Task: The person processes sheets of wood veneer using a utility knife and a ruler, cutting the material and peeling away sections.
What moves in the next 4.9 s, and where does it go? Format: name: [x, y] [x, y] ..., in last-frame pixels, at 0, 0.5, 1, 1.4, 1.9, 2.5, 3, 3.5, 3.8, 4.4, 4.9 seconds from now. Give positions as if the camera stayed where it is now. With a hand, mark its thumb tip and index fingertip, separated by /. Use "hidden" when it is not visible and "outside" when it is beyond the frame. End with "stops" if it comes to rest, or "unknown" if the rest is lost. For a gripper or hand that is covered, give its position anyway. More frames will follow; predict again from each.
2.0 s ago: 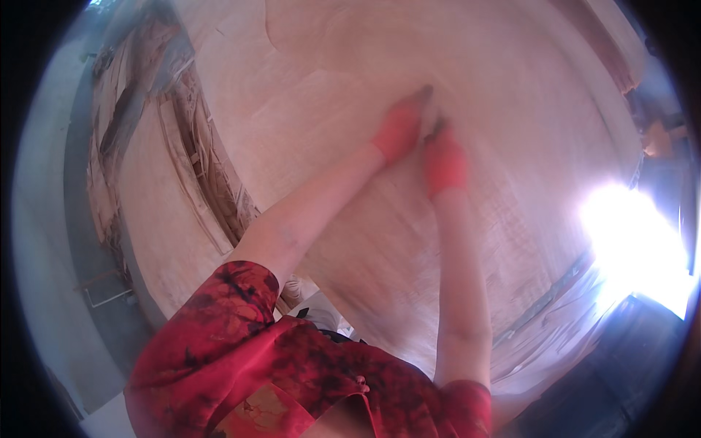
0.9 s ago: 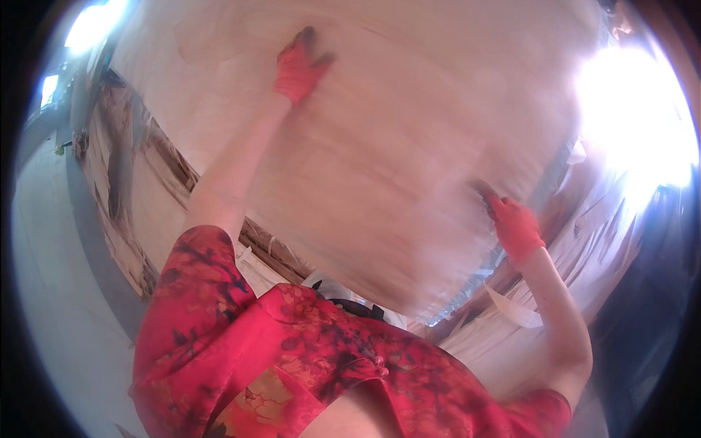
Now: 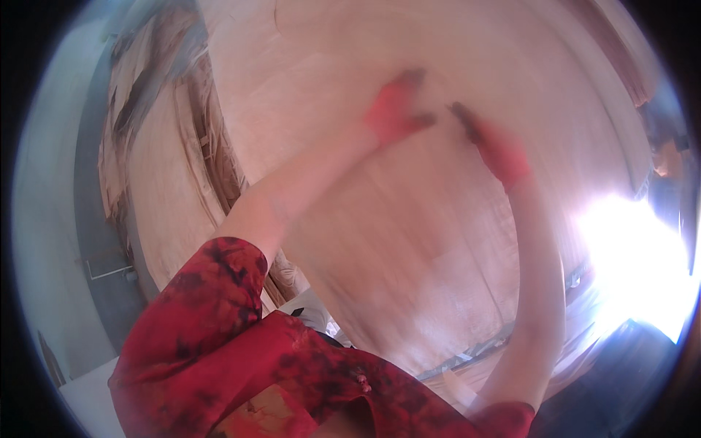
green and yellow utility knife: [462, 118] [438, 106] [502, 166] [520, 214] [536, 289] [516, 271] [493, 250] stops
large thin wood veneer sheet: [312, 148] [312, 148] [312, 148] [312, 148] [312, 148] [312, 148] [312, 148] [312, 148] [306, 137] [322, 121] [344, 129]
left hand: [437, 119]/[420, 70] [433, 123]/[427, 90] [432, 121]/[425, 89] [428, 113]/[425, 86] [424, 108]/[420, 81] [431, 118]/[429, 87] [430, 116]/[424, 84] [242, 153]/[233, 151] [244, 159]/[256, 155] [217, 70]/[230, 61] [202, 86]/[213, 80]
right hand: [473, 133]/[459, 106] [460, 116]/[436, 101] [512, 180]/[500, 154] [525, 232]/[520, 202] [539, 302]/[540, 277] [494, 265]/[497, 241] [426, 368]/[454, 367] [417, 346]/[439, 338] [413, 368]/[428, 359] [431, 389]/[430, 375] [451, 371]/[451, 358]

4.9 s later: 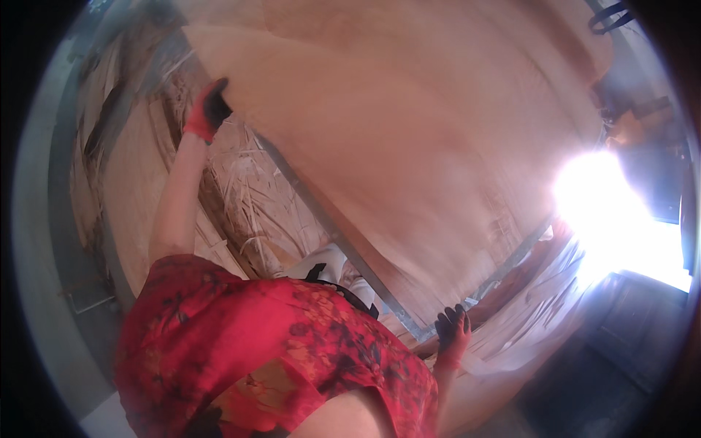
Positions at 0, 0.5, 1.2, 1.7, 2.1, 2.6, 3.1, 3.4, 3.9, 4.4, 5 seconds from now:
large thin wood veneer sheet: [345, 120] [303, 142] [340, 120] [327, 63] outside [426, 0] hidden hidden hidden hidden hidden
left hand: [219, 82]/[227, 77] [205, 83]/[215, 77] [236, 18]/[246, 24] outside unknown
right hand: [463, 315]/[459, 307] [416, 290]/[416, 288] [396, 303]/[388, 293] [354, 270]/[343, 255] [358, 115]/[361, 106] [348, 161]/[346, 153] [408, 213]/[411, 205] [491, 233]/[499, 223] [568, 198]/[585, 192] [465, 241]/[478, 225] [448, 247]/[458, 232]

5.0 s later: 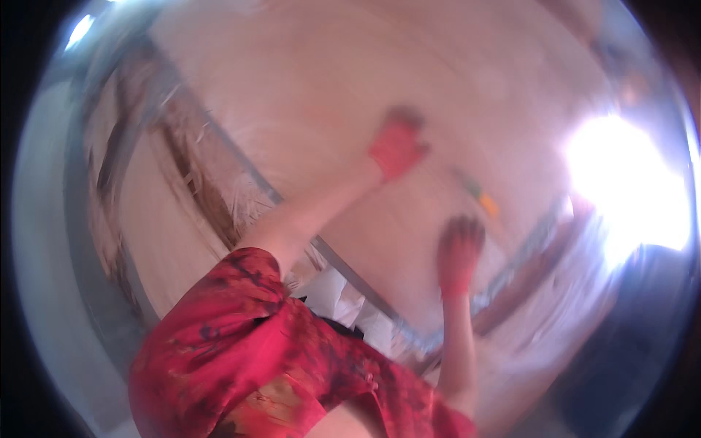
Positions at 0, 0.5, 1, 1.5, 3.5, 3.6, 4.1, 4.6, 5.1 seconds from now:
strip of white tape: hidden [482, 290] [482, 290] [494, 291] [476, 275] [474, 274] [474, 271] [448, 248] [519, 219]
left hand: [427, 146]/[420, 116] [416, 131]/[417, 102] [414, 240]/[438, 227] [455, 289]/[461, 278] [470, 270]/[467, 273] [469, 270]/[466, 273] [471, 269]/[467, 272] [441, 248]/[435, 250] [519, 212]/[515, 216]
right hand: [446, 237]/[455, 218] [490, 318]/[489, 309] [495, 282]/[479, 273] [503, 286]/[505, 273] [499, 233]/[507, 228] [497, 232]/[506, 227] [500, 250]/[505, 233] [494, 249]/[502, 229] [512, 213]/[540, 188]

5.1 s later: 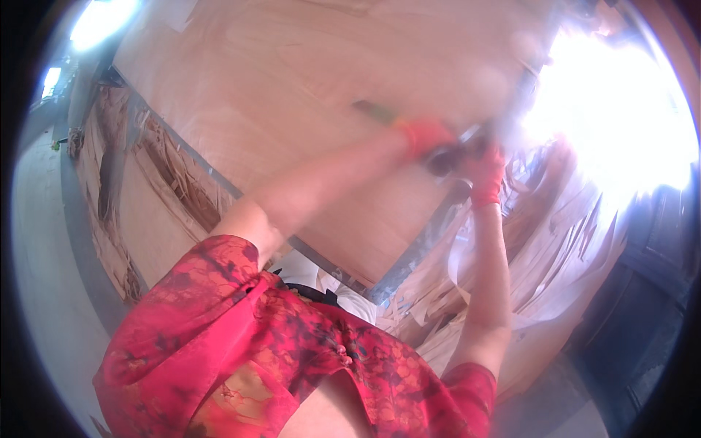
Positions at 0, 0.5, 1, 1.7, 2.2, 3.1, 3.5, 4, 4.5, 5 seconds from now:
strip of white tape: [449, 148] [440, 151] [340, 136] [274, 76] [300, 61] [260, 85] [276, 121] [305, 91] [291, 106] [300, 90]
left hand: [457, 144]/[457, 152] [450, 145]/[450, 152] [355, 129]/[355, 134] [274, 70]/[284, 76] [301, 52]/[307, 58] [262, 87]/[266, 88] [280, 112]/[287, 116] [311, 91]/[314, 96] [291, 97]/[293, 100] [312, 75]/[316, 80]
right hand: [462, 153]/[489, 120] [462, 153]/[459, 131] [466, 152]/[462, 131] [320, 63]/[314, 25] [323, 68]/[305, 32] [318, 63]/[300, 54] [344, 114]/[345, 74] [333, 91]/[320, 75] [333, 97]/[318, 87] [384, 85]/[388, 48]

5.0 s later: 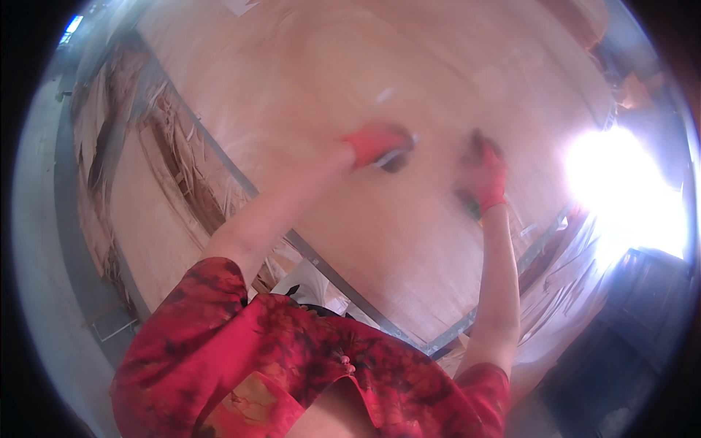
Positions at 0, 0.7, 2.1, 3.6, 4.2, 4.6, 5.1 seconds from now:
strip of white tape: [394, 153] [452, 156] [478, 196] [444, 200] hidden hidden hidden
left hand: [414, 143]/[412, 146] [460, 149]/[455, 152] [477, 183]/[472, 181] [447, 198]/[442, 200] [389, 222]/[387, 222] [291, 268]/[290, 260] [344, 278]/[344, 264]
right hand: [464, 163]/[479, 129] [467, 167]/[461, 142] [497, 205]/[489, 183] [459, 211]/[458, 188] [455, 217]/[436, 202] [471, 203]/[471, 184] [480, 199]/[484, 187]

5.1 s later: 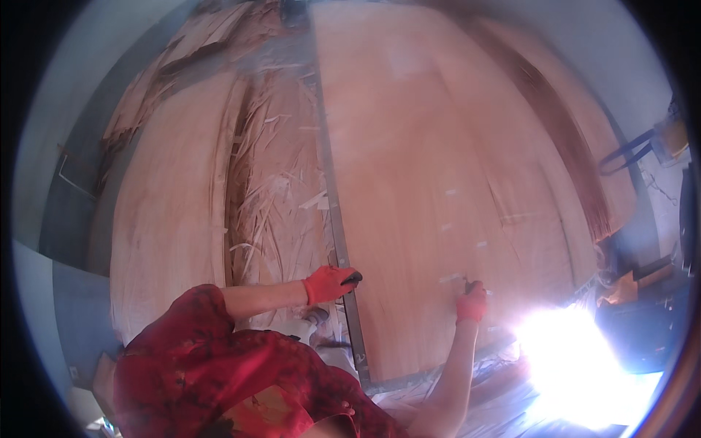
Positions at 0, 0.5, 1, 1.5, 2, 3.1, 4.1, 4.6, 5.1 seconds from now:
green and yellow utility knife: [468, 287] [523, 393] [547, 406] [561, 401] hidden [623, 206] [559, 108] [535, 77] [516, 56]
large thin wood veneer sheet: hidden hidden hidden hidden hidden hidden [616, 90] [525, 75] [498, 52]
left hand: [354, 285]/[358, 277] [442, 350]/[454, 332] [504, 343]/[514, 324] [574, 315]/[578, 298] [578, 280]/[576, 268] [652, 185]/[655, 173] [610, 78]/[620, 71] [540, 93]/[539, 83] [502, 71]/[494, 66]
right hand: [468, 293]/[475, 287] [505, 388]/[510, 386] [530, 400]/[534, 399] [555, 394]/[556, 393] [588, 340]/[587, 340] [618, 208]/[616, 206] [544, 118]/[540, 116] [525, 86]/[521, 86] [508, 63]/[505, 64]

